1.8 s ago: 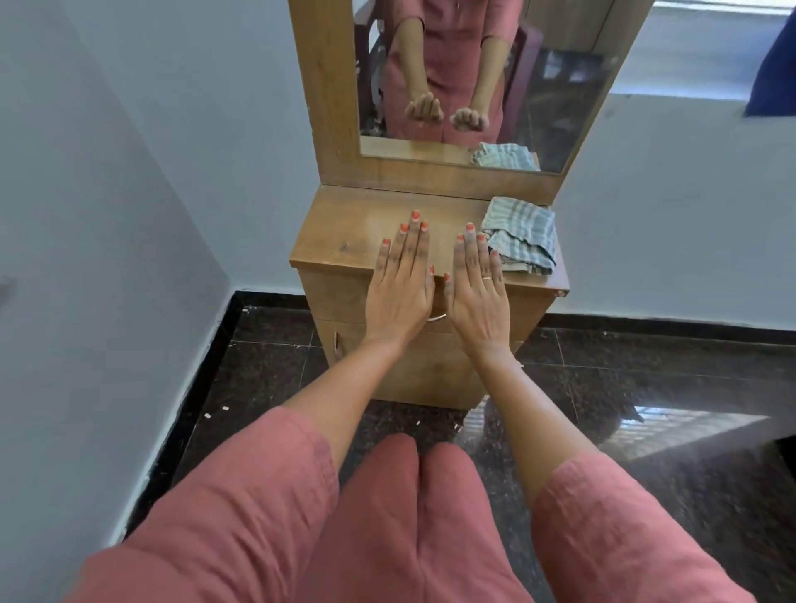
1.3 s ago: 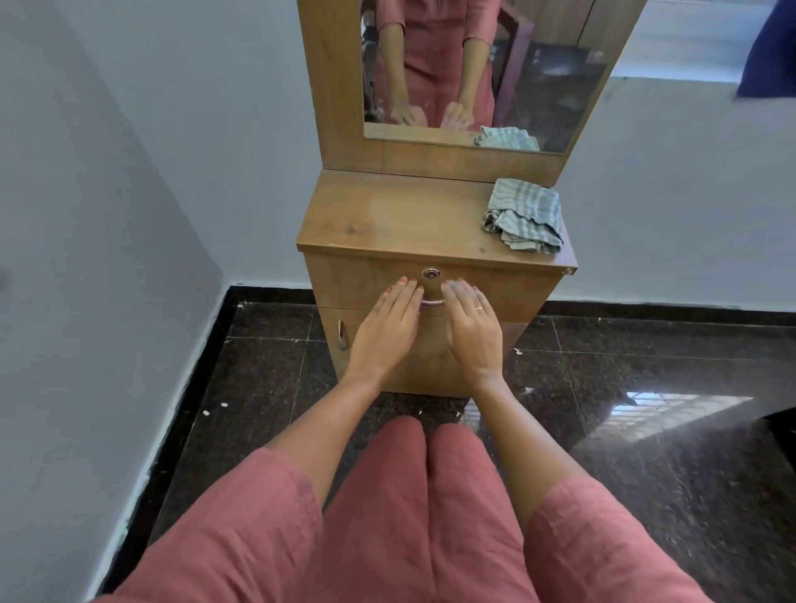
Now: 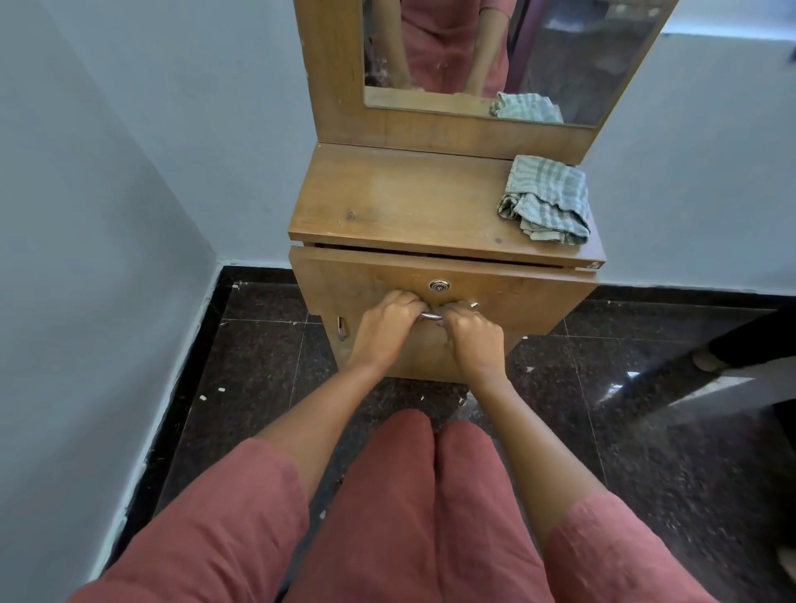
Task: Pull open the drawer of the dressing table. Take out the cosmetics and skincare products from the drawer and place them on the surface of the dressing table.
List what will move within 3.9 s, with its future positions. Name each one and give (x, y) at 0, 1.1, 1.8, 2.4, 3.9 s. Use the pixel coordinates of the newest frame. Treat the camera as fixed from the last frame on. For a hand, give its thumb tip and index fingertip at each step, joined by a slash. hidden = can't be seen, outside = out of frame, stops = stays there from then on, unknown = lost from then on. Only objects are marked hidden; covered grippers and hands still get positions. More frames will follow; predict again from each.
wooden drawer: (439, 292) (439, 342) (438, 359) (438, 373) (437, 372)
left hand: (418, 315)/(429, 306) (411, 423)/(422, 418) (408, 461)/(422, 456) (408, 488)/(422, 478) (447, 453)/(448, 444)
right hand: (440, 339)/(438, 329) (446, 419)/(438, 418) (443, 465)/(432, 459) (442, 491)/(430, 486) (460, 462)/(455, 457)

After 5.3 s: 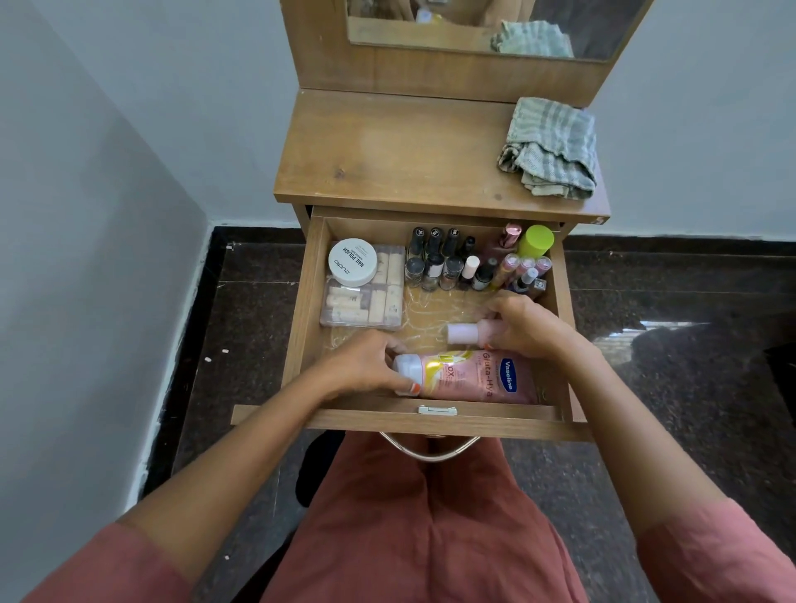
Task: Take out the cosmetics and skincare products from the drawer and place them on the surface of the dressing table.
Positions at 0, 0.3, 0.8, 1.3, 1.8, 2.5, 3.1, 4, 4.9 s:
pink Vaseline lotion tube: (465, 375) (464, 374) (448, 258) (425, 99) (430, 100) (436, 109) stops
small pink bottle with pale cap: (488, 333) (490, 328) (508, 210) (526, 88) (507, 88) (463, 88) (467, 81) (474, 82) (474, 82)
left hand: (417, 392)/(416, 364) (410, 370)/(415, 346) (377, 266)/(383, 244) (362, 112)/(350, 101) (376, 94)/(369, 87) (391, 92)/(377, 81) (394, 92)/(374, 76) (373, 120)/(358, 86) (336, 320)/(340, 300)
right hand: (486, 335)/(480, 319) (491, 332)/(476, 313) (501, 224)/(500, 181) (517, 89)/(530, 68) (501, 92)/(511, 71) (474, 76)/(469, 60) (472, 82)/(477, 78) (477, 105)/(477, 82) (418, 314)/(414, 318)

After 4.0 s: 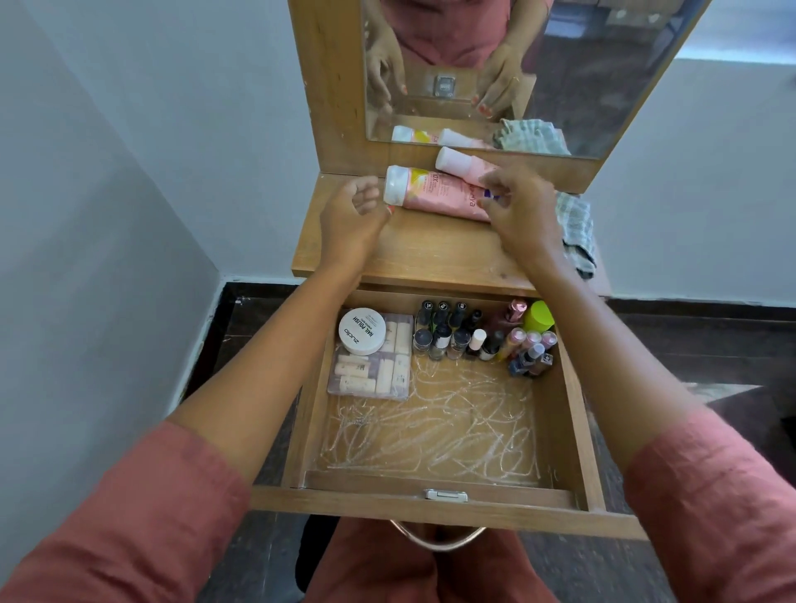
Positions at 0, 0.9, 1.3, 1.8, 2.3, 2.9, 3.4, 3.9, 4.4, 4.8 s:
clear plastic box of artificial nails: (372, 359) (372, 359) (375, 359) (375, 359) (375, 370) (378, 373) (372, 375) (372, 379) (381, 403) (387, 407)
round white jar of nail polish remover wipes: (362, 331) (362, 331) (362, 331) (362, 331) (362, 342) (367, 348) (365, 347) (363, 352) (363, 378) (365, 388)
left hand: (387, 207)/(374, 177) (344, 392)/(349, 371) (340, 402)/(346, 379) (335, 396)/(346, 384) (338, 404)/(349, 399) (351, 359)/(358, 340) (372, 325)/(376, 326) (375, 337)/(371, 332) (376, 363)/(366, 362) (375, 392)/(360, 374)
right hand: (482, 195)/(482, 175) (426, 385)/(422, 388) (403, 388)/(410, 396) (400, 385)/(407, 390) (393, 399)/(410, 393) (393, 407)/(413, 407) (397, 419)/(409, 417) (398, 422)/(412, 415) (418, 447)/(426, 430) (418, 442)/(438, 425)

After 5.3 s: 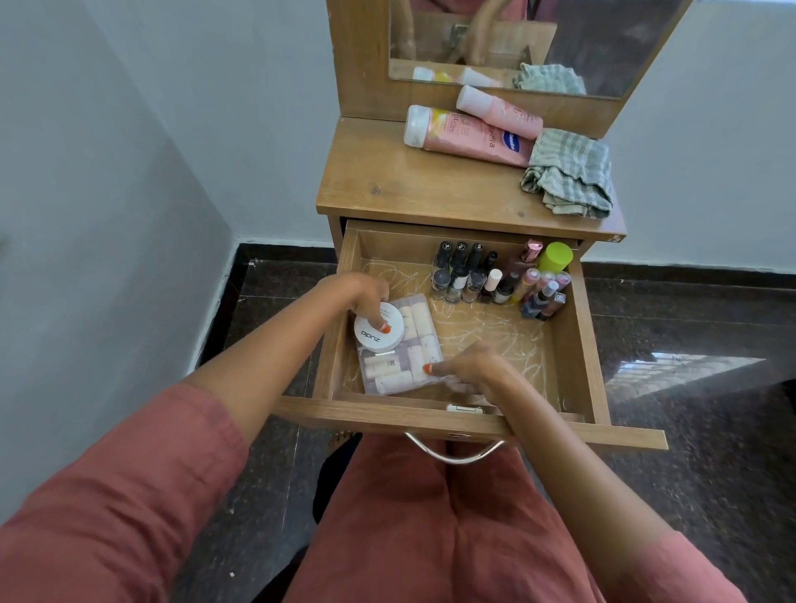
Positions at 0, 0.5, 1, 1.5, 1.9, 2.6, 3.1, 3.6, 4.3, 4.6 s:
clear plastic box of artificial nails: (399, 347) (408, 343) (410, 324) (389, 255) (367, 187) (355, 168) (354, 153) (359, 136) (360, 132) (386, 149)
round white jar of nail polish remover wipes: (379, 327) (386, 318) (388, 292) (373, 222) (355, 164) (348, 151) (347, 136) (348, 118) stops
left hand: (389, 327)/(382, 308) (398, 321)/(397, 303) (398, 291)/(394, 264) (369, 219)/(358, 225) (349, 156)/(340, 166) (333, 143)/(328, 146) (331, 145)/(331, 139) (334, 142)/(331, 123) (331, 152)/(348, 143) (331, 168)/(327, 146)
right hand: (419, 366)/(443, 365) (431, 366)/(437, 371) (439, 347)/(443, 357) (423, 284)/(421, 296) (400, 217)/(403, 218) (377, 214)/(386, 213) (375, 197)/(402, 203) (379, 173)/(400, 186) (399, 178)/(400, 187) (419, 210)/(413, 205)

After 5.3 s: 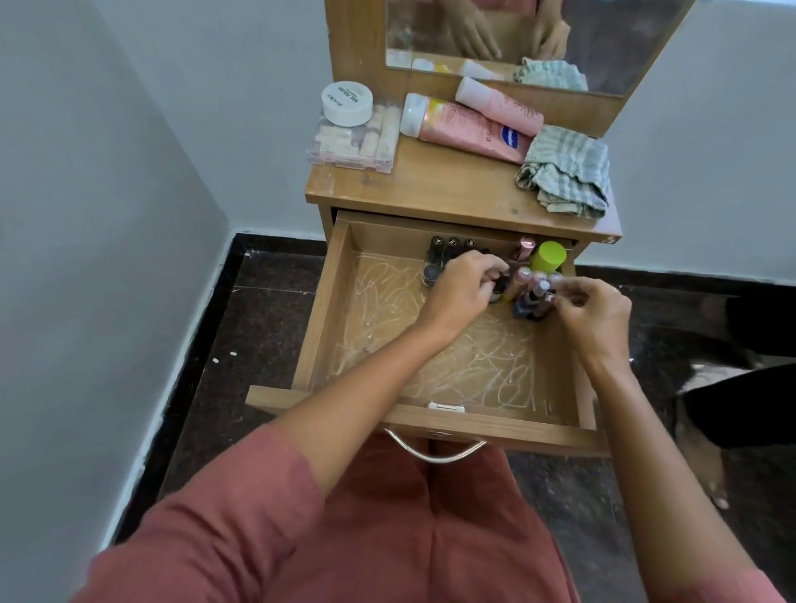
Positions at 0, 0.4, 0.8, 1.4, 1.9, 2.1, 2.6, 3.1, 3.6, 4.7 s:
small blue spray bottle: (531, 298) (541, 297) (539, 302) (502, 273) (424, 140) (417, 132) (409, 122) (409, 116) (410, 108) (410, 108)
slim peach cosmetic tube with black end: (544, 306) (553, 301) (552, 306) (540, 281) (466, 156) (445, 141) (426, 135) stops
left hand: (480, 283)/(501, 270) (536, 293)/(543, 277) (537, 294)/(543, 284) (507, 243)/(512, 232) (427, 105)/(431, 94) (417, 99)/(423, 92) (401, 88)/(409, 96) (409, 97)/(413, 100) (404, 133)/(419, 119) (433, 283)/(435, 264)
right hand: (558, 293)/(554, 280) (552, 304)/(549, 286) (550, 308)/(554, 298) (539, 278)/(537, 259) (473, 139)/(476, 127) (455, 123)/(454, 117) (440, 121)/(433, 111) (438, 119)/(431, 107) (458, 140)/(455, 128) (458, 274)/(450, 256)

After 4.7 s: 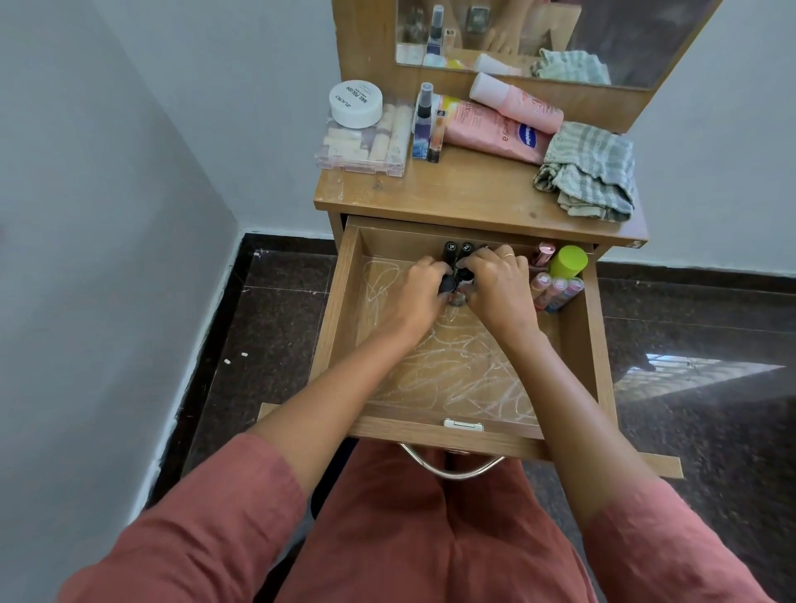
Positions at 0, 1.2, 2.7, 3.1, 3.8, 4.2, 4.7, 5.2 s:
gold nail polish with wide dark cap: (444, 288) (456, 200) (453, 141) stops
beige nail polish with white-labelled black cap: (461, 287) (488, 211) (476, 141) stops
glittery nail polish with dark cap: (480, 289) (480, 289) (480, 289) (480, 289) (480, 289) (481, 287) (478, 287) (494, 247)
dark nail polish with white cap: (497, 289) (497, 289) (497, 289) (497, 289) (497, 289) (498, 289) (496, 290) (518, 253)
left hand: (447, 290)/(449, 270) (463, 193)/(466, 171) (446, 113)/(464, 93) (447, 114)/(465, 88) (479, 230)/(490, 220) (479, 292)/(486, 266) (477, 289)/(481, 271) (502, 236)/(505, 216)
right hand: (474, 281)/(464, 262) (492, 206)/(491, 173) (495, 124)/(478, 107) (491, 139)/(478, 117) (527, 228)/(510, 219) (513, 288)/(502, 263) (510, 289)/(496, 270) (532, 239)/(524, 219)

